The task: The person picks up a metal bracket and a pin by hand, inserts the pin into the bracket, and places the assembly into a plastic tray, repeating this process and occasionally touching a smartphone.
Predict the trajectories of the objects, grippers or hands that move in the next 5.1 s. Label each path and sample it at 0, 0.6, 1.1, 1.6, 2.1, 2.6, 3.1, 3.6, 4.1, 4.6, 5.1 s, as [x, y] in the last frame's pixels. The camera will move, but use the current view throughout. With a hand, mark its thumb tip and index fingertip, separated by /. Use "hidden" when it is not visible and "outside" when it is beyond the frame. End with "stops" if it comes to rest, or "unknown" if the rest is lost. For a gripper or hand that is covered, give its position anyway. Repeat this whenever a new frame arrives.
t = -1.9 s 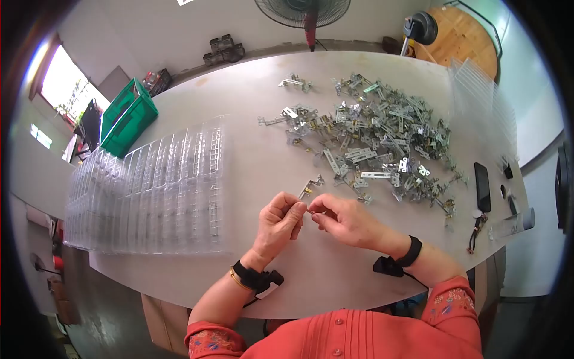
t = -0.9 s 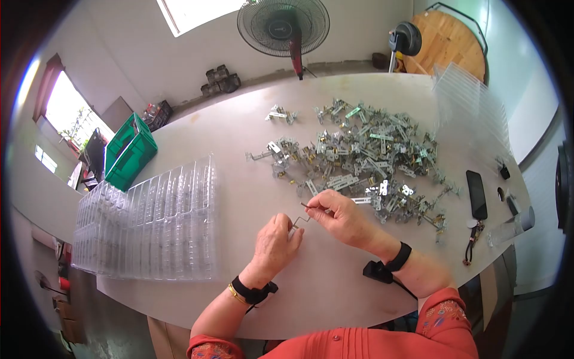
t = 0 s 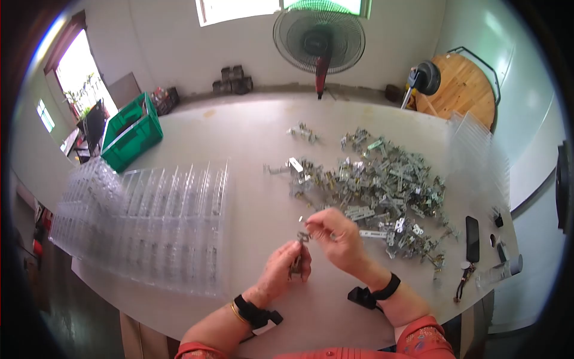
metal bracket: [299, 251] [296, 248] [298, 249] [306, 250] [297, 250] [294, 250] [298, 249] [303, 248] [307, 250] [318, 262] [302, 261]
thin metal pin: [303, 220] [305, 235] [304, 241] [304, 244] [314, 226] [310, 235] [312, 238] [310, 238] [311, 240] [317, 239] [312, 246]
left hand: [296, 242]/[306, 253] [290, 239]/[299, 250] [300, 246]/[303, 249] [308, 252]/[303, 254] [296, 242]/[305, 252] [289, 239]/[301, 249] [293, 242]/[302, 251] [299, 245]/[306, 255] [301, 249]/[308, 257] [315, 262]/[316, 267] [301, 245]/[311, 261]
right hand: [312, 227]/[312, 223] [315, 239]/[312, 234] [315, 243]/[312, 233] [312, 247]/[312, 244] [321, 234]/[323, 231] [320, 239]/[322, 238] [322, 241]/[327, 240] [320, 243]/[325, 241] [321, 242]/[313, 242] [320, 241]/[324, 246] [319, 253]/[320, 250]

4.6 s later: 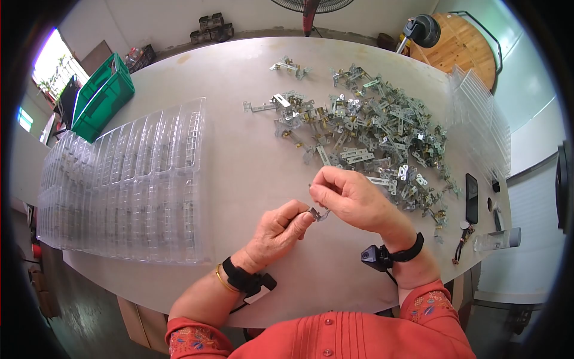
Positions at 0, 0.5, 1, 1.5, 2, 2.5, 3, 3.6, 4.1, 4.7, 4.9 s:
metal bracket: [313, 215] [294, 214] [301, 169] [283, 180] [289, 201] [291, 201] [293, 202] [291, 210] [287, 204] [295, 204] [298, 204]
thin metal pin: [311, 187] [306, 196] [306, 193] [306, 189] [306, 186] [303, 186] [307, 190] [299, 196] [307, 182] [311, 189] [309, 190]
left hand: [310, 215]/[311, 220] [292, 195]/[304, 213] [277, 189]/[292, 170] [262, 180]/[281, 170] [276, 185]/[291, 194] [282, 189]/[291, 198] [288, 194]/[291, 200] [305, 207]/[303, 209] [276, 187]/[288, 197] [288, 197]/[293, 201] [295, 203]/[296, 203]
right hand: [315, 189]/[319, 195] [314, 204]/[316, 201] [339, 151]/[336, 160] [319, 178]/[320, 186] [315, 189]/[319, 191] [314, 189]/[317, 187] [317, 194]/[320, 183] [312, 200]/[313, 196] [319, 189]/[322, 188] [322, 191]/[328, 191] [323, 192]/[326, 188]

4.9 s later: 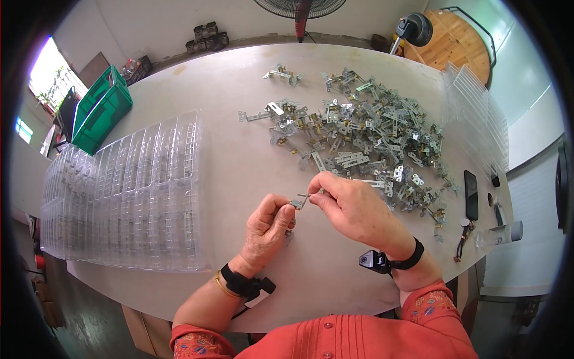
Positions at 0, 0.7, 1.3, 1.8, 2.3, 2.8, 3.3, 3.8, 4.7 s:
metal bracket: [294, 210] [305, 216] [295, 207] [305, 198] [294, 190] [290, 186] [286, 182] [280, 189] [246, 194]
thin metal pin: [303, 196] [299, 200] [298, 198] [312, 174] [303, 186] [306, 189] [304, 213] [295, 252] [295, 250]
left hand: [290, 208]/[293, 209] [304, 217]/[301, 214] [299, 212]/[293, 208] [291, 209]/[305, 206] [287, 203]/[292, 196] unknown
right hand: [317, 197]/[320, 193] [312, 201]/[312, 205] [309, 200]/[311, 202] [320, 178]/[321, 183] [318, 190]/[317, 187] [316, 195]/[319, 193] [320, 211]/[322, 208] [305, 250]/[306, 252] [304, 246]/[305, 249]

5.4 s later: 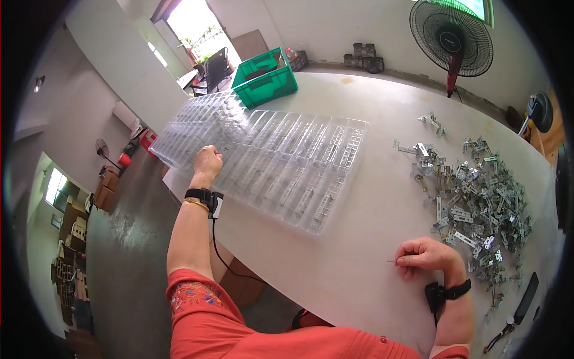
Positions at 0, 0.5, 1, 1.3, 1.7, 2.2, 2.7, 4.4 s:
metal bracket: [222, 150] [210, 153] hidden hidden hidden hidden hidden hidden
thin metal pin: [391, 261] [391, 262] [391, 260] [398, 236] [417, 239] [432, 276] [422, 293] [422, 293]
left hand: [220, 155]/[217, 155] [224, 160]/[220, 160] [295, 162]/[293, 161] [394, 249]/[395, 237] [415, 239]/[413, 239] [434, 262]/[430, 263] [426, 283]/[422, 284] [427, 283]/[422, 285]
right hand: [399, 261]/[398, 265] [399, 260]/[398, 265] [398, 262]/[397, 266] [405, 242]/[401, 247] [421, 244]/[418, 251] [506, 247]/[507, 246] [523, 294]/[528, 303] [523, 292]/[530, 301]

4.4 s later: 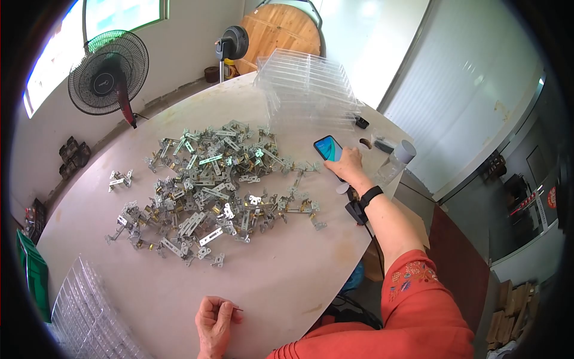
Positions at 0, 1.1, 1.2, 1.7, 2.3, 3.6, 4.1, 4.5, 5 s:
thin metal pin: [238, 310] [238, 310] [238, 310] [235, 309] [218, 301] [222, 336] stops
metal bracket: [172, 247] [172, 247] [172, 247] [172, 247] hidden [168, 244] [163, 250] [160, 270] [163, 291]
left hand: [229, 303]/[229, 306] [228, 303]/[229, 306] [228, 303]/[229, 306] [225, 302]/[226, 305] [204, 298]/[207, 301] [175, 244]/[173, 261] [170, 252]/[170, 264] [165, 277]/[163, 289] [165, 287]/[157, 296]
right hand: [327, 164]/[344, 155] [326, 163]/[344, 153] [326, 163]/[343, 155] [326, 164]/[342, 156] [201, 272]/[198, 261] [229, 331]/[229, 331] stops

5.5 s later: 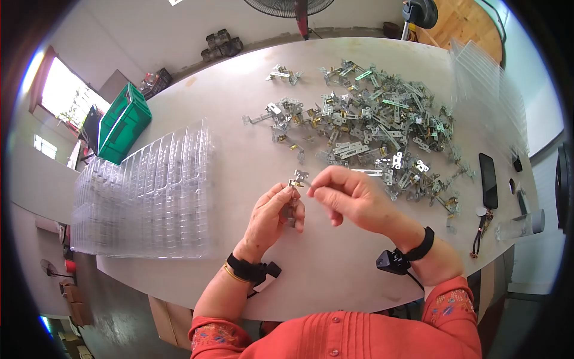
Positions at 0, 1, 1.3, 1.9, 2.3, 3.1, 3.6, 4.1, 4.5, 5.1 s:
thin metal pin: [308, 184] [310, 187] [307, 188] [321, 169] [307, 186] [306, 188] [314, 180] [304, 200] [323, 163] [305, 187]
metal bracket: [294, 195] [296, 192] [300, 194] [304, 202] [286, 202] [308, 200] [316, 212] [291, 214] [291, 182] [289, 196]
left hand: [288, 187]/[296, 197] [291, 192]/[295, 200] [297, 196]/[299, 203] [300, 200]/[304, 210] [281, 189]/[290, 199] [297, 202]/[300, 208] [308, 211]/[307, 216] [291, 196]/[299, 210] [274, 188]/[296, 175] [280, 190]/[297, 194]
right hand: [318, 193]/[314, 198] [318, 193]/[319, 193] [314, 195]/[315, 189] [323, 179]/[323, 181] [317, 190]/[317, 193] [322, 192]/[313, 193] [319, 190]/[319, 193] [314, 203]/[313, 200] [325, 171]/[321, 171] [314, 192]/[315, 195]

